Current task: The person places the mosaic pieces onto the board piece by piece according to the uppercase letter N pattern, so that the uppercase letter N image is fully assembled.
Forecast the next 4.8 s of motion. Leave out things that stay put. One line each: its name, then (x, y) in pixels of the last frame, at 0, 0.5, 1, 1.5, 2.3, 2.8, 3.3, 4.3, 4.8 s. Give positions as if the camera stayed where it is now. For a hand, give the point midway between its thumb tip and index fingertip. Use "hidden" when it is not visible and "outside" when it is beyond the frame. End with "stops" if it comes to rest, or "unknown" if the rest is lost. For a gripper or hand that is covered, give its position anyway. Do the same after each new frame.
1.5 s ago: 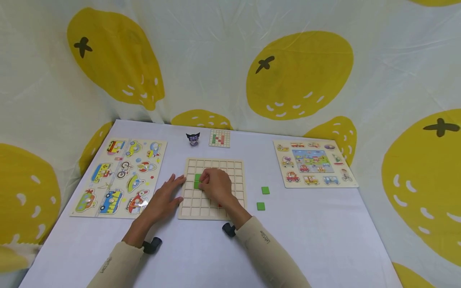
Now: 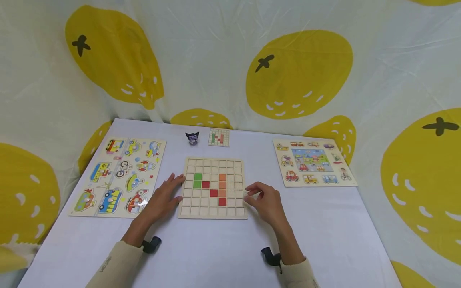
green square mosaic tile: (260, 205) (261, 205) (260, 207) (244, 206) (213, 201) (200, 194) (196, 192) stops
right hand: (249, 195) (265, 207) (264, 210) (251, 205) (219, 200) (207, 193) (202, 191) (236, 184) (264, 188)

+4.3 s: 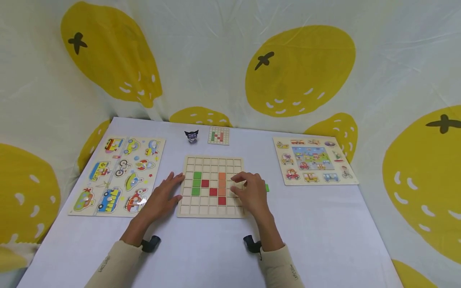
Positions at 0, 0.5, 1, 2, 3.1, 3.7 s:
green square mosaic tile: (267, 188) (264, 187) (264, 190) (248, 194) (198, 199) (194, 199)
right hand: (236, 184) (264, 187) (268, 191) (254, 192) (205, 199) (200, 199)

